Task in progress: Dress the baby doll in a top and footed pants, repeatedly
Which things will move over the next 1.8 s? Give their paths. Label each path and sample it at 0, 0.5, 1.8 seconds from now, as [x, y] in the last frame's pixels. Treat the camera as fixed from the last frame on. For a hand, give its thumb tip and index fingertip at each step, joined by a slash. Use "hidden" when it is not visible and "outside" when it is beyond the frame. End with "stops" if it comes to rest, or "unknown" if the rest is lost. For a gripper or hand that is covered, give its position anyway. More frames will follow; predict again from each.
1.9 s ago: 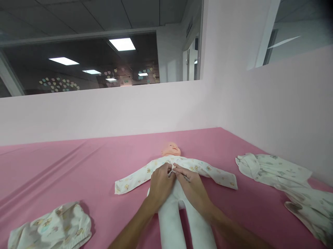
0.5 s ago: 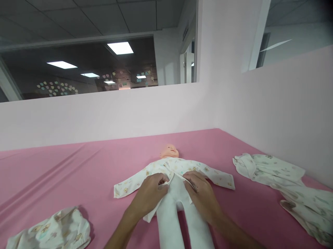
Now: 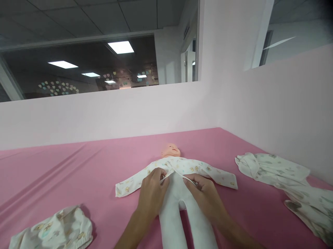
left hand: [165, 179]/[166, 183] [173, 189]/[177, 193] [178, 190]/[181, 196]
right hand: [185, 179]/[180, 179] [190, 185]/[182, 183] [186, 200]/[176, 190]

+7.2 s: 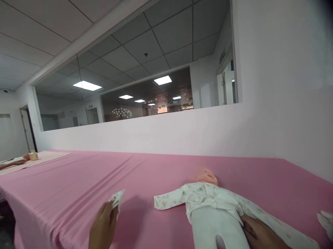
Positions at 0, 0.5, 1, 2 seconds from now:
white baby pants with yellow animal print: [117, 201] [180, 230] outside hidden
left hand: [115, 209]/[117, 209] [176, 194]/[178, 204] [206, 248]/[197, 205] [263, 241]/[246, 239]
right hand: [243, 226]/[244, 233] outside/[193, 214] outside outside

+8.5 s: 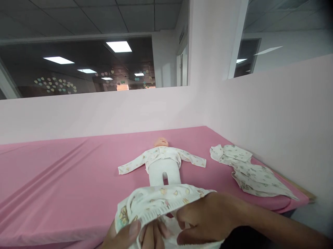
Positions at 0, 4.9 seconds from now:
white baby pants with yellow animal print: [161, 207] [151, 230]
right hand: [182, 236]/[188, 236] [168, 223]/[167, 220]

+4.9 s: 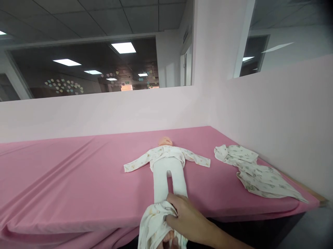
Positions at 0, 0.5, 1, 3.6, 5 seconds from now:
white baby pants with yellow animal print: [156, 225] [157, 212] [161, 202] [162, 202] [165, 205]
right hand: [173, 219]/[172, 216] [171, 190]/[173, 191] [170, 179]/[172, 181] [176, 192]/[172, 190] unknown

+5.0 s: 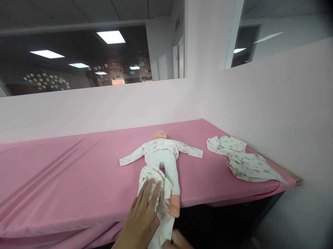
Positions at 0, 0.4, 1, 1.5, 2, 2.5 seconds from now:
white baby pants with yellow animal print: [158, 197] [156, 197] [170, 196] [167, 193] [165, 194] [165, 191]
left hand: [147, 212]/[160, 183] [148, 208]/[155, 185] [146, 204]/[146, 183] [150, 212]/[148, 186] [166, 171]/[158, 173] [159, 158]/[160, 163]

